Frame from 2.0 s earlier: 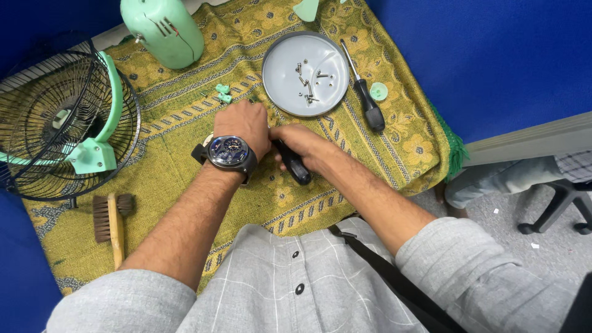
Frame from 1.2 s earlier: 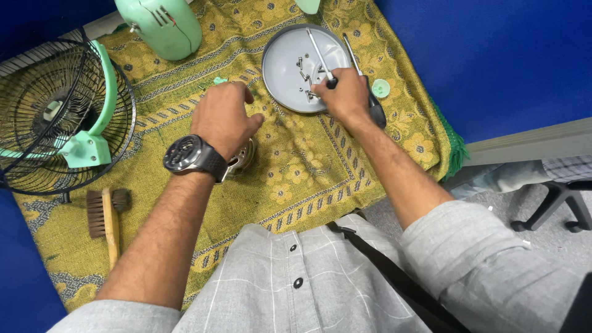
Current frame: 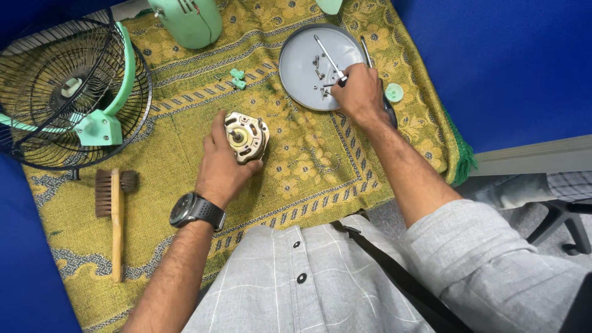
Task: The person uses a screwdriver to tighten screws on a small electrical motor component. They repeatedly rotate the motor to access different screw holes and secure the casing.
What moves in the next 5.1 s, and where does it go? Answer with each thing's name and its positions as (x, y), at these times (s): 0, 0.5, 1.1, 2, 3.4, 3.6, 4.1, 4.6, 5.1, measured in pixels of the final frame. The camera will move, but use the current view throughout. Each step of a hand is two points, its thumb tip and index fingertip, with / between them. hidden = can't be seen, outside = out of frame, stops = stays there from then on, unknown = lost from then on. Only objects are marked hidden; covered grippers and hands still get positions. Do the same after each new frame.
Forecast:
small metal fan motor: (246, 138) (246, 137) (247, 138) (249, 137) (239, 135) (238, 134) (228, 130) (222, 120) (215, 113)
black-handled screwdriver: (342, 79) (329, 76) (330, 72) (282, 113) (282, 139) (282, 138) (277, 139) (269, 139) (259, 131)
left hand: (261, 166)/(220, 110) (259, 165)/(220, 110) (260, 165)/(221, 111) (261, 168)/(226, 113) (253, 170)/(221, 110) (250, 167)/(215, 108) (247, 153)/(198, 103) (247, 151)/(236, 118) (231, 152)/(225, 109)
right hand: (336, 89)/(344, 81) (330, 87)/(328, 71) (324, 90)/(330, 72) (273, 127)/(279, 119) (264, 137)/(267, 141) (262, 135)/(266, 138) (253, 130)/(256, 135) (244, 124)/(246, 130) (234, 116)/(234, 120)

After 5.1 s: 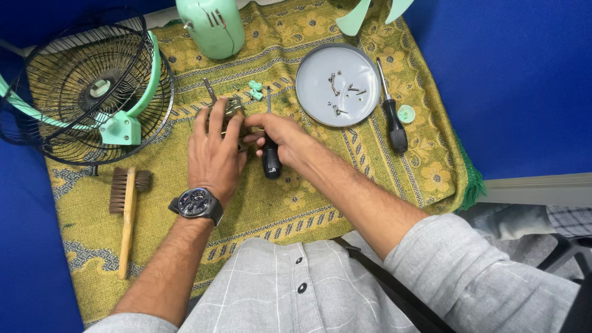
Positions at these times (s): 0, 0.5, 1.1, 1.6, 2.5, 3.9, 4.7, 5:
small metal fan motor: (229, 117) (224, 117) (220, 106) (234, 121) (234, 122) (231, 128) (247, 147) (243, 149)
black-handled screwdriver: (269, 138) (272, 129) (291, 139) (341, 94) (306, 84) (245, 117) (269, 138) (267, 140)
left hand: (241, 155)/(240, 114) (233, 147)/(222, 105) (227, 131)/(214, 93) (241, 143)/(229, 105) (244, 143)/(225, 104) (238, 145)/(226, 116) (253, 166)/(249, 132) (253, 150)/(245, 135)
right hand: (247, 122)/(246, 125) (249, 120)/(250, 124) (279, 136)/(277, 134) (331, 101)/(332, 103) (297, 98)/(298, 96) (245, 132)/(248, 116) (263, 150)/(266, 143) (260, 154)/(264, 149)

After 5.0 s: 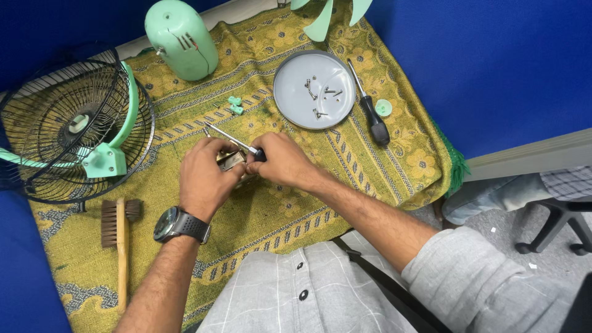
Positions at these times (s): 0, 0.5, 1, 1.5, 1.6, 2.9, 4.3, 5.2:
left hand: (242, 164)/(233, 150) (243, 166)/(232, 149) (242, 172)/(234, 153) (246, 184)/(234, 152) (249, 183)/(234, 151) stops

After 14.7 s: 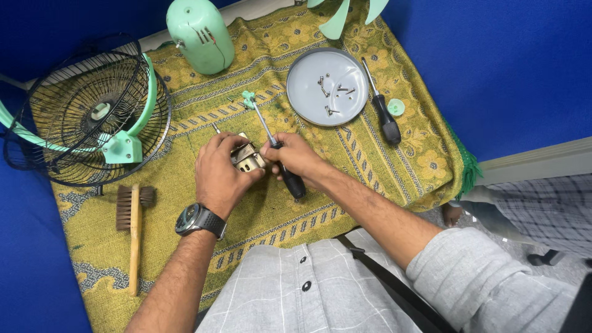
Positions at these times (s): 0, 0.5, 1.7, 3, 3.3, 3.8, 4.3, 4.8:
black-handled screwdriver: (278, 149) (278, 151) (278, 145) (269, 146) (262, 150) (269, 144) (268, 146) (277, 158)

